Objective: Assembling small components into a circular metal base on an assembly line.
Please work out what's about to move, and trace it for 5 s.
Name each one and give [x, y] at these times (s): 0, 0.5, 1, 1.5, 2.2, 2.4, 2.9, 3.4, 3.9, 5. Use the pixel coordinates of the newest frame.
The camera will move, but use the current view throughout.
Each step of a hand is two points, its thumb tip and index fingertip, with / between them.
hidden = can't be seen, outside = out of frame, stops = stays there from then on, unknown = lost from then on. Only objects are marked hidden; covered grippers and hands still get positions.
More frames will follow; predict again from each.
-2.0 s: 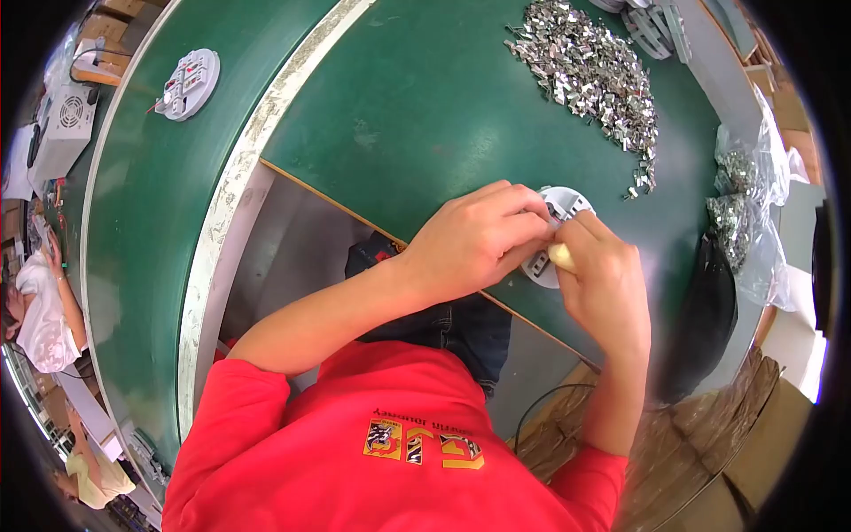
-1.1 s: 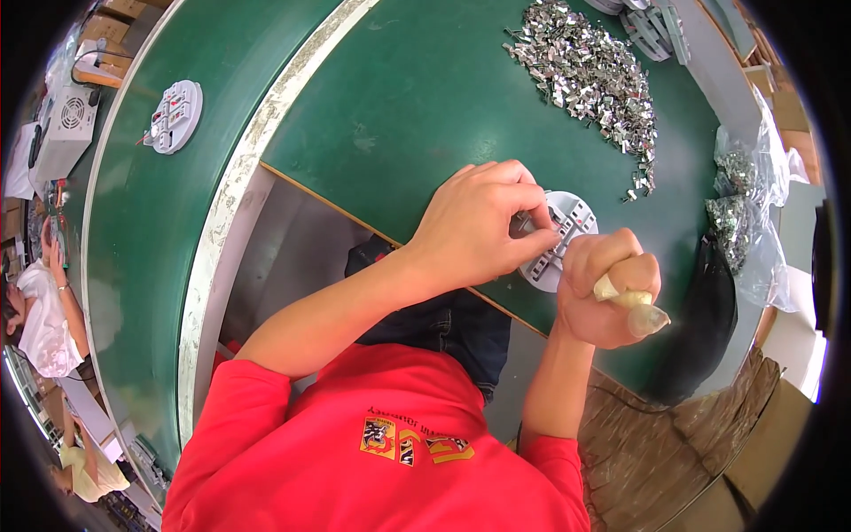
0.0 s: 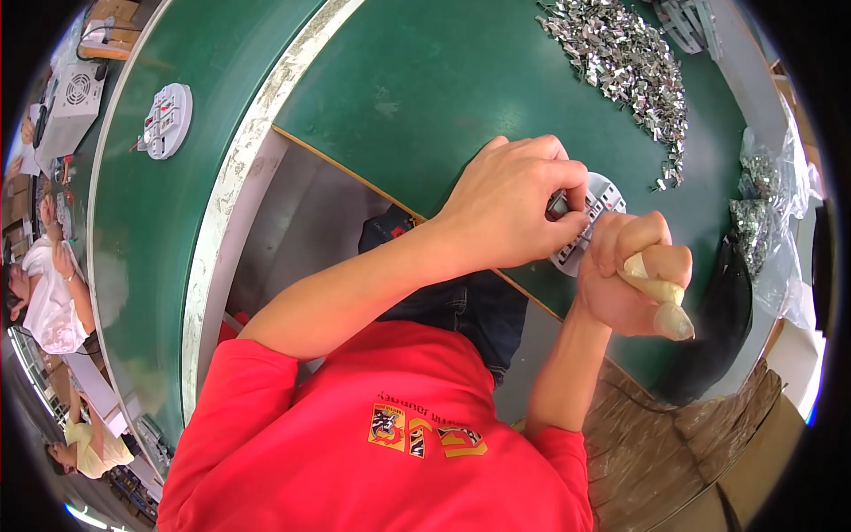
yellow-handled screwdriver: [654, 287] [633, 272] [695, 289] [675, 269] [737, 392] [734, 400] [647, 256] [677, 250] [692, 259] [737, 273]
round grey socket base: [584, 222] [580, 217] [590, 229] [577, 220] [89, 168] stops
round grey socket base: [168, 121] [168, 121] [168, 121] [168, 121] [168, 121] [168, 121] [355, 102] [690, 213] [722, 236] [726, 230]
left hand: [576, 225]/[565, 207] [576, 231]/[568, 213] [595, 242]/[587, 222] [556, 248]/[561, 218] [54, 197]/[50, 209] [70, 208]/[67, 189] [384, 207]/[346, 50] [632, 226]/[633, 173] [723, 207]/[710, 198] [728, 218]/[736, 199]
right hand: [688, 353]/[634, 273] [659, 278]/[614, 244] [740, 311]/[683, 274] [707, 283]/[675, 254] [785, 412]/[757, 405] [780, 418]/[757, 413] [602, 227]/[634, 180] [653, 233]/[689, 194] [674, 249]/[708, 214] [720, 239]/[741, 235]

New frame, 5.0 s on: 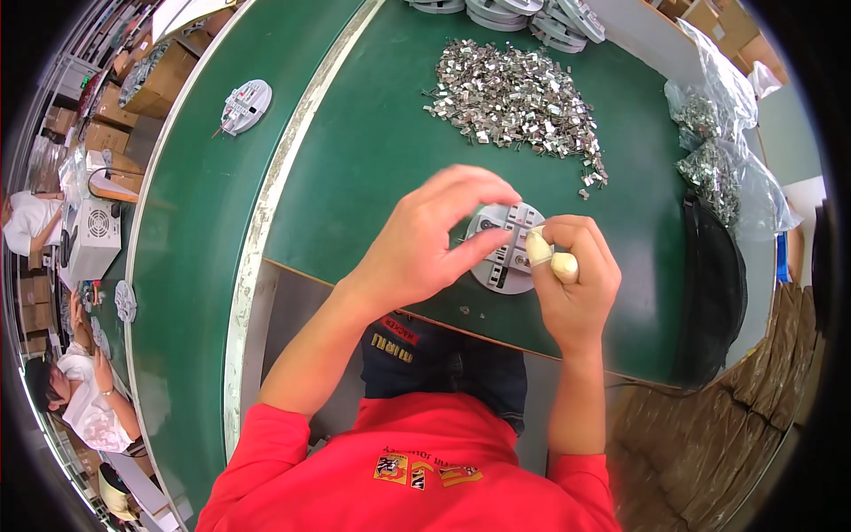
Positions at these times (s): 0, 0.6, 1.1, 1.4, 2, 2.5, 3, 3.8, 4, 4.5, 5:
yellow-handled screwdriver: [564, 266] [516, 243] [513, 252] [497, 270] [446, 283] [487, 313] [483, 308] [549, 285] [550, 263] [547, 266] [481, 296]
round grey socket base: [507, 247] [476, 248] [473, 252] [462, 253] [460, 256] [487, 257] [500, 253] [500, 255] [500, 255] [500, 255] [494, 251]
small metal contact clip: hidden hidden hidden hidden hidden hidden hidden [474, 200] [500, 230] [462, 204] [443, 197]
left hand: [506, 237]/[509, 217] [458, 252]/[455, 238] [454, 255]/[448, 243] [445, 256]/[435, 246] [431, 260]/[423, 252] [455, 263]/[447, 256] [470, 259]/[468, 244] [474, 203]/[482, 170] [489, 231]/[502, 188] [444, 217]/[450, 187] [451, 260]/[453, 241]
right hand: [531, 250]/[543, 236] [480, 240]/[488, 237] [480, 252]/[487, 246] [482, 268]/[481, 255] [455, 280]/[448, 269] [490, 299]/[482, 271] [499, 289]/[499, 263] [524, 272]/[528, 245] [515, 242]/[522, 239] [510, 252]/[518, 244] [465, 264]/[474, 245]

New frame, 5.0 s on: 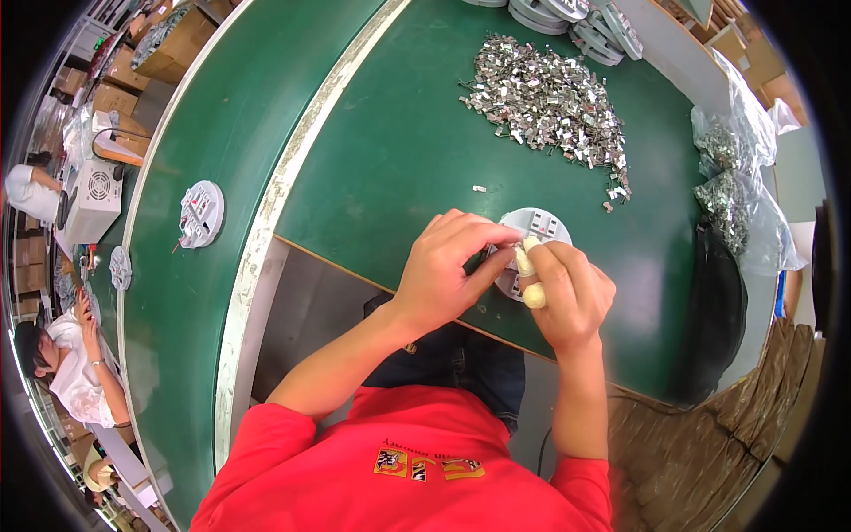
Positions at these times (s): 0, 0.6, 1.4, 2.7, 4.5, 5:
yellow-handled screwdriver: [535, 295] [518, 300] [526, 285] [530, 312] [567, 354] [575, 352]
round grey socket base: [532, 250] [524, 252] [511, 261] [503, 271] [88, 298] [112, 291]
round grey socket base: [201, 214] [201, 214] [201, 214] [201, 214] [201, 214] [109, 385]
left hand: [502, 255]/[511, 236] [491, 257]/[500, 242] [478, 270]/[479, 259] [479, 274]/[470, 263] [99, 298]/[96, 309] [173, 357]/[137, 332]
right hand: [521, 261]/[535, 244] [501, 271]/[517, 251] [511, 284]/[509, 268] [547, 319]/[512, 304] [643, 348]/[584, 360] [642, 339]/[578, 357]

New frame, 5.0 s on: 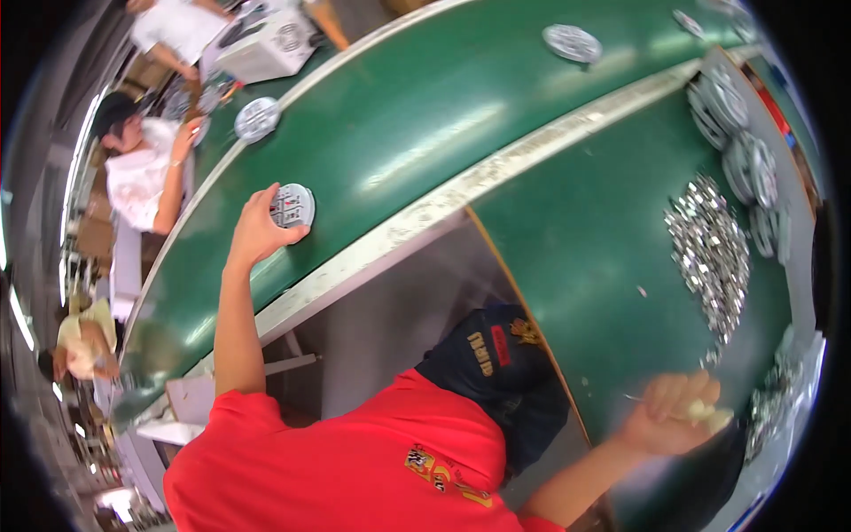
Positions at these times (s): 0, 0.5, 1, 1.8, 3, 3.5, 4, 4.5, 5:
yellow-handled screwdriver: [691, 411] [668, 385] [684, 388] [681, 384] [691, 380] [690, 367] [689, 369] [663, 377] [639, 365]
round grey socket base: [291, 209] [645, 367] [661, 375] [655, 367] [658, 363] [657, 359] [658, 360] [653, 356] [652, 353]
small metal contact clip: [641, 290] [641, 290] [641, 290] [653, 334] [640, 359] [636, 357] hidden hidden hidden
left hand: [312, 233]/[283, 184] [652, 390]/[685, 338] [662, 369]/[663, 351] [683, 341]/[681, 332] [662, 361]/[671, 347] unknown
right hand: [727, 415]/[690, 415] [661, 371]/[690, 352] [676, 374]/[701, 357] [673, 370]/[700, 357] [675, 368]/[683, 365] [674, 357]/[677, 355] [672, 362]/[673, 360] [656, 375]/[664, 366] [641, 367]/[649, 364]

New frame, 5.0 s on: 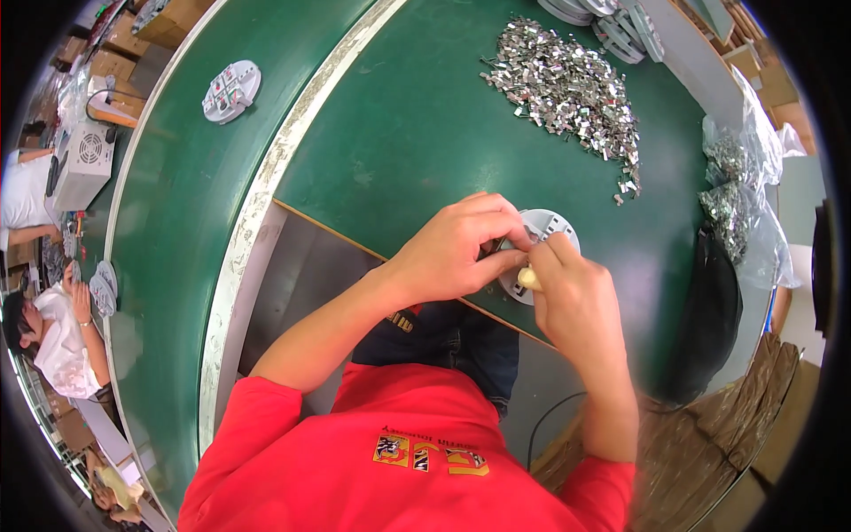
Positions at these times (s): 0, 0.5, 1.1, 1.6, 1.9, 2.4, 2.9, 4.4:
yellow-handled screwdriver: [528, 278] [542, 303] [555, 302] [628, 279] [633, 283] [560, 303] [541, 304] [583, 311]
round grey socket base: [539, 254] [558, 248] [576, 250] [568, 252] [568, 252] [554, 245] [544, 245] [503, 257]
small metal contact clip: hidden hidden [557, 112] [591, 195] [604, 230] [555, 244] [540, 249] hidden
left hand: [518, 259]/[518, 249] [538, 254]/[534, 245] [549, 114]/[547, 106] [583, 192]/[575, 188] [591, 241]/[587, 218] [535, 248]/[546, 231] [524, 252]/[533, 238] [488, 260]/[482, 249]
right hand: [533, 278]/[540, 271] [555, 287]/[559, 258] [571, 292]/[578, 266] [604, 246]/[617, 231] [599, 241]/[610, 235] [553, 261]/[570, 253] [538, 267]/[551, 257] [557, 314]/[544, 296]

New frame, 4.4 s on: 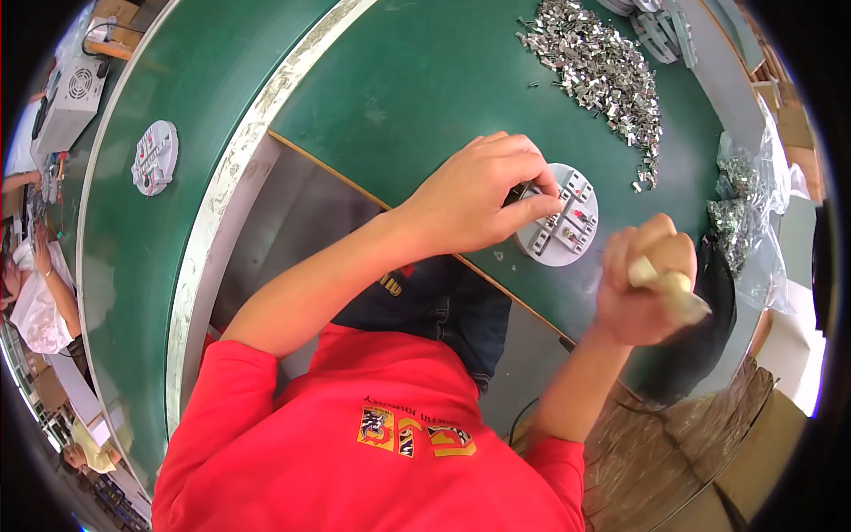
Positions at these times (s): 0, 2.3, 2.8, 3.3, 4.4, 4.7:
yellow-handled screwdriver: [669, 283] hidden hidden hidden [669, 246] [734, 281]
round grey socket base: [556, 214] [70, 166] [80, 158] stops
round grey socket base: [154, 158] [154, 158] [67, 266] [492, 172] [653, 222] [654, 224]
left hand: [543, 213]/[539, 198] [60, 176]/[57, 190] [116, 245]/[93, 236] [444, 222]/[506, 100] [667, 176]/[652, 163] [613, 88]/[603, 77]

